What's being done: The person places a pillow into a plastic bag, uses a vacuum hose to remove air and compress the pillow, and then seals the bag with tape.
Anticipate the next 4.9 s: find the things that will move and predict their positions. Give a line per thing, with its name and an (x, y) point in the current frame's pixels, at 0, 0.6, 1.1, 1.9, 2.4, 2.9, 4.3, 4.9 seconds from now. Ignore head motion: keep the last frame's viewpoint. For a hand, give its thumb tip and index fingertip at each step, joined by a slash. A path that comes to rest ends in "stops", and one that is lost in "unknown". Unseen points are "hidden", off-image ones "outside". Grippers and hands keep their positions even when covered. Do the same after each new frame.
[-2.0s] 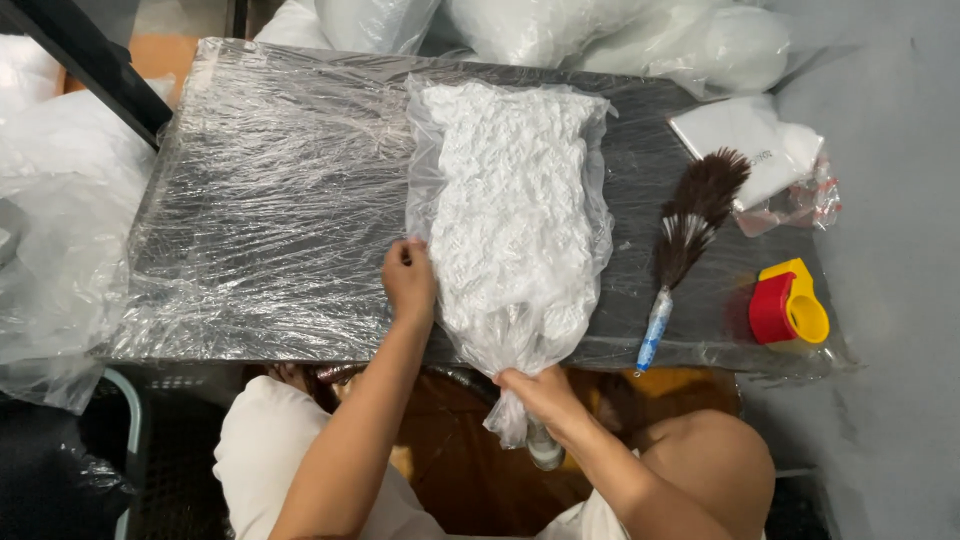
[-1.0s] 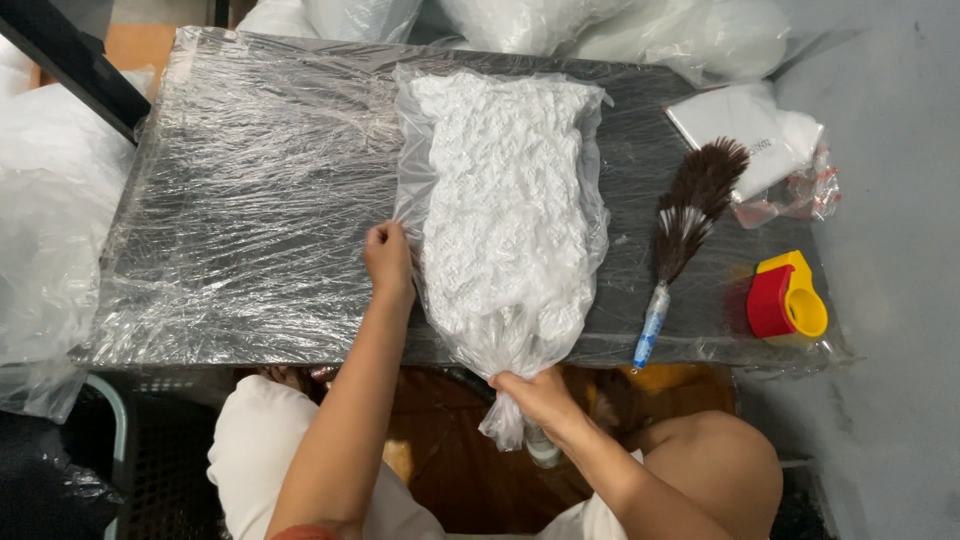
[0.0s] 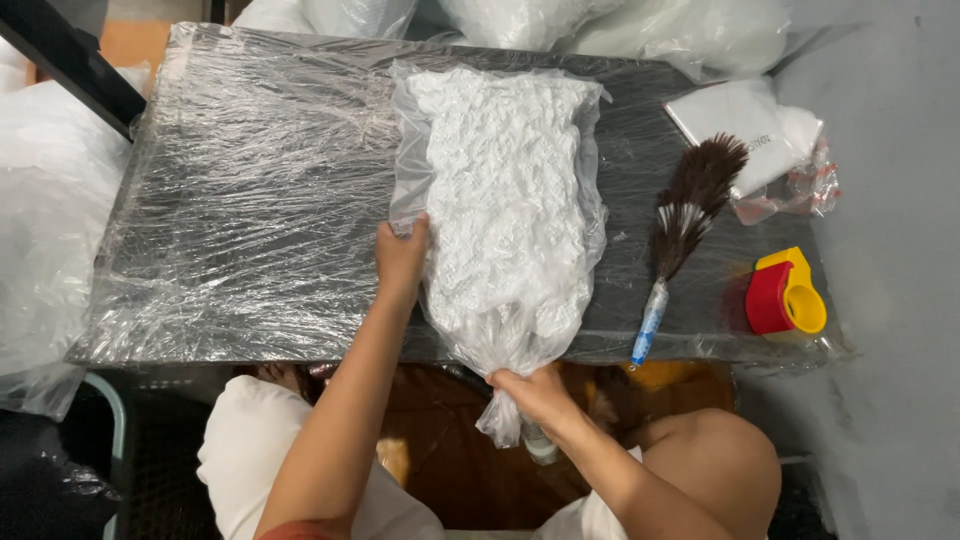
white pillow in clear plastic bag: (504, 213) (503, 215) (504, 212) (507, 211) (510, 209) (508, 214) (499, 244) (500, 230)
vacuum hose with grey nozzle: (542, 447) (539, 446) (529, 445) (516, 463) (498, 421) (498, 417) (495, 440) (494, 461)
left hand: (431, 216)/(412, 229) (502, 313)/(491, 348) (504, 318)/(494, 339) (470, 378)/(501, 362) (525, 415)/(500, 410) (523, 439)/(499, 428) (517, 473)/(493, 467) (512, 499)/(491, 491)
right hand: (486, 375)/(493, 368) (478, 374)/(488, 349) (480, 374)/(489, 332) (475, 357)/(483, 360) (470, 326)/(466, 340) (478, 314)/(469, 321) (476, 329)/(469, 338) (494, 307)/(481, 307)

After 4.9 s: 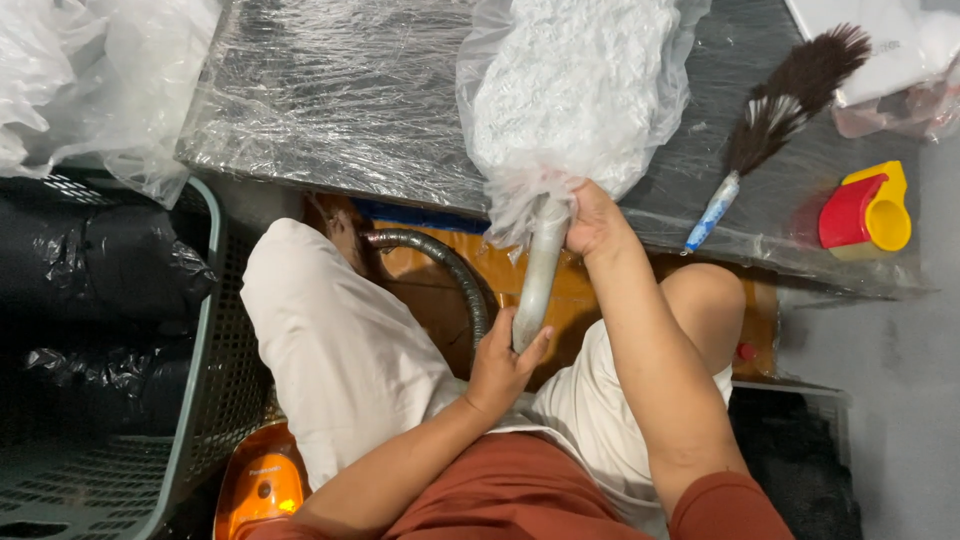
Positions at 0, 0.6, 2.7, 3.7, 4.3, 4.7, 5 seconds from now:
white pillow in clear plastic bag: (578, 84) (589, 94) hidden (606, 56) (607, 47) (540, 22) (541, 49)
vacuum hose with grey nozzle: (533, 307) (435, 293) (614, 313) stops
left hand: (546, 331)/(527, 325) (453, 300)/(459, 304) outside (538, 83)/(509, 132) (598, 74)/(559, 92) (649, 153)/(643, 68) (599, 138)/(581, 100)
right hand: (557, 166)/(543, 168) (564, 190)/(573, 192) unknown

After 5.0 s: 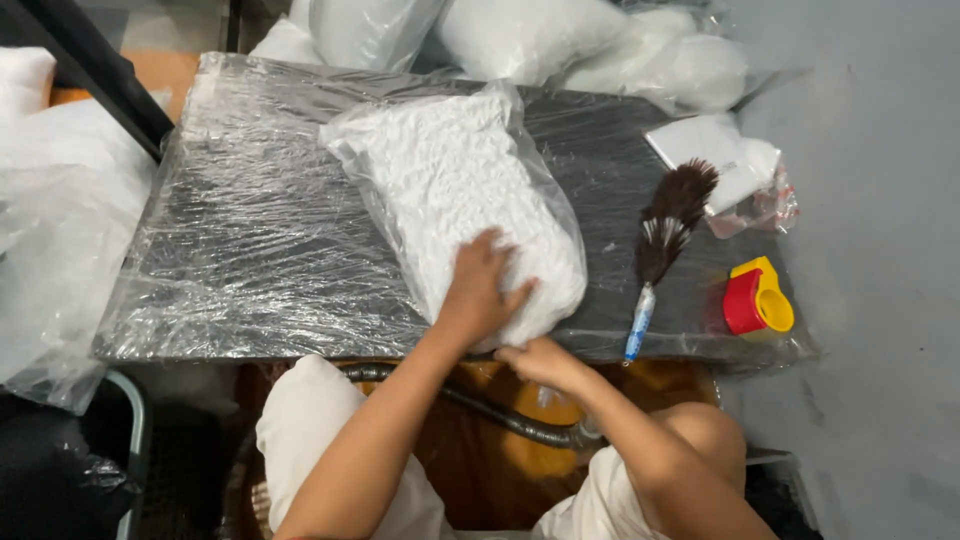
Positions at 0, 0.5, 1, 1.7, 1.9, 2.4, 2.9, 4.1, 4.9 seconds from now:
white pillow in clear plastic bag: (465, 210) (471, 214) (484, 178) (469, 204) (466, 204) (488, 208) (499, 181) (498, 198) (502, 204)
left hand: (532, 285)/(509, 252) (463, 260)/(447, 284) (526, 261)/(486, 219) (553, 297)/(547, 260) (554, 297)/(544, 252) (498, 303)/(516, 365) (465, 266)/(477, 291) (525, 320)/(516, 324) (522, 326)/(524, 325)
right hand: (495, 355)/(503, 350) (520, 346)/(520, 338) (519, 340)/(528, 355) (506, 360)/(523, 369) (505, 356)/(518, 367) (539, 324)/(540, 333) (506, 310)/(507, 331) (518, 364)/(526, 323) (524, 344)/(531, 342)

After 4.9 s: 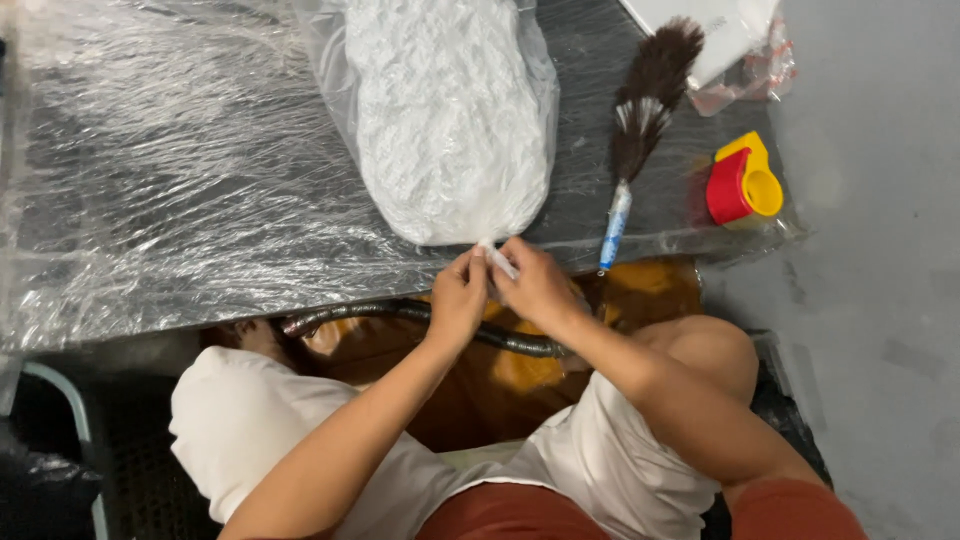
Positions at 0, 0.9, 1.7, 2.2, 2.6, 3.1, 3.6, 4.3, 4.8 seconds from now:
white pillow in clear plastic bag: (446, 105) (457, 95) (492, 116) (491, 112) (494, 110) (438, 101) (438, 119) (429, 142) (426, 150)
red and yellow tape dispenser: (742, 181) (742, 181) (742, 181) (748, 171) (732, 167) (711, 181) (643, 244) (548, 267) (531, 271)
left hand: (486, 249)/(489, 247) (485, 246)/(486, 248) (474, 243)/(488, 248) (473, 244)/(487, 253) (476, 244)/(490, 256) (484, 252)/(483, 270) (479, 256)/(483, 266) (454, 257)/(488, 270) (449, 267)/(480, 270)
right hand: (492, 268)/(500, 264) (487, 314)/(487, 269) (637, 202)/(647, 174) (703, 171)/(744, 163) (714, 184)/(738, 179) (745, 187)/(739, 185) (697, 240)/(676, 267) (575, 269)/(559, 256) (546, 276)/(537, 265)

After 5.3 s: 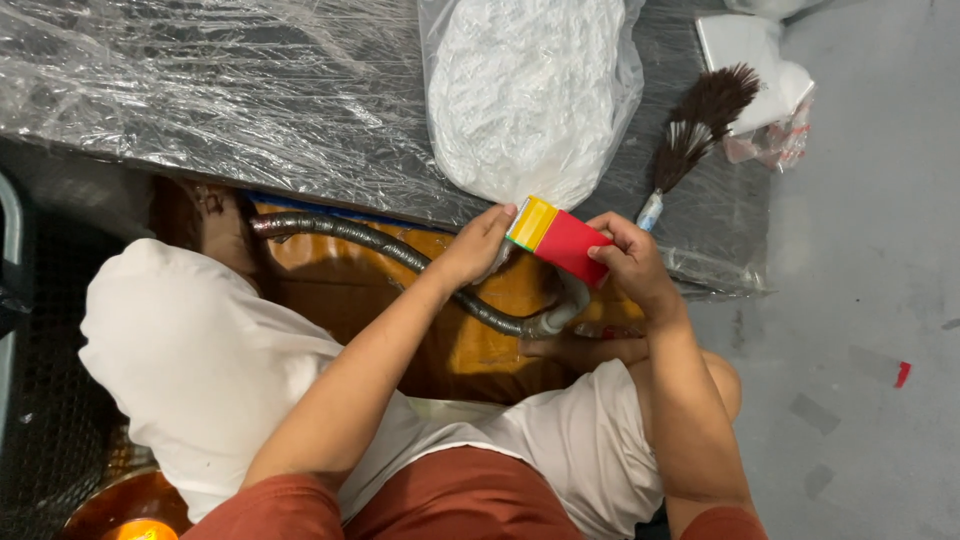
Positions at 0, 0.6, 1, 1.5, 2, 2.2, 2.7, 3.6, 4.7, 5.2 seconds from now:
white pillow in clear plastic bag: (528, 84) (527, 86) (527, 91) (525, 95) (521, 101) (524, 107) (524, 141) stops
red and yellow tape dispenser: (561, 241) (562, 241) (561, 244) (584, 264) (628, 311) (618, 316) (567, 336) (548, 322) (724, 213) (725, 224)
strip of clear tape: hidden hidden hidden (526, 230) (542, 257) (541, 258) (522, 284) (514, 285) (517, 279) (528, 287)
left hand: (513, 212)/(525, 224) (515, 209)/(517, 234) (516, 212)/(514, 234) (516, 211)/(506, 234) (503, 208)/(496, 230) (502, 211)/(490, 237) (514, 253)/(489, 272) (518, 262)/(492, 276) (516, 254)/(495, 277) (519, 252)/(499, 280)
right hand: (591, 247)/(580, 233) (595, 249)/(582, 235) (582, 255)/(578, 238) (603, 278)/(609, 262) (643, 313)/(643, 299) (632, 322)/(633, 310) (572, 339)/(585, 330) (538, 320)/(561, 319) (701, 228)/(738, 218) (547, 297)/(538, 293)

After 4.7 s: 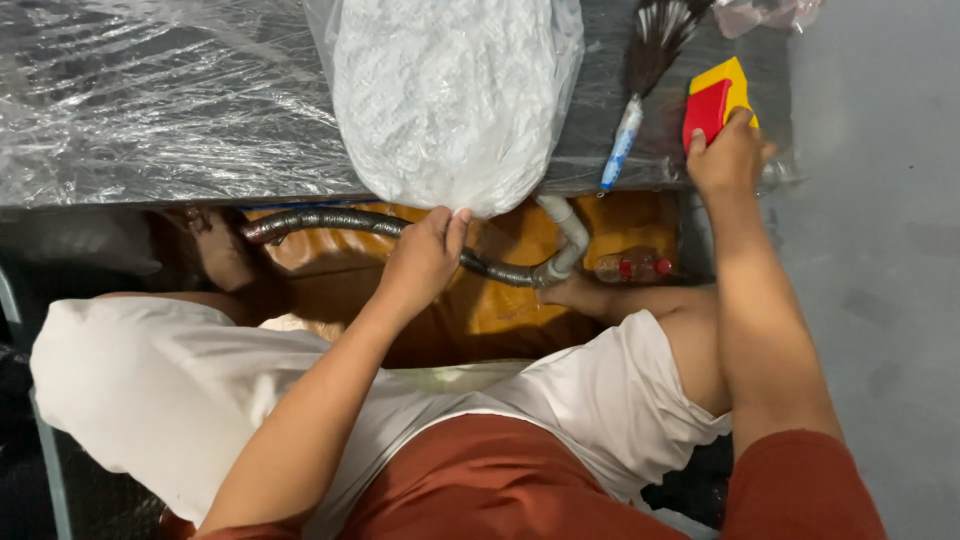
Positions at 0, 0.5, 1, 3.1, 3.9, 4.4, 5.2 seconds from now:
white pillow in clear plastic bag: (447, 87) (447, 87) (446, 95) (453, 77) (464, 94) (467, 120) (465, 130)
strip of clear tape: (477, 240) (492, 246) (481, 239) hidden (521, 240) (512, 255) (515, 254)
left hand: (466, 215)/(456, 243) (467, 213)/(460, 245) (459, 219)/(474, 256) (485, 231)/(491, 246) (497, 244)/(500, 253) (495, 251)/(502, 257) (505, 257)/(500, 258)
right hand: (695, 132)/(737, 110) (516, 252)/(508, 249) (486, 243)/(481, 236) (445, 226)/(439, 238) (543, 247)/(545, 228) (531, 259)/(543, 233) (542, 258)/(557, 222)

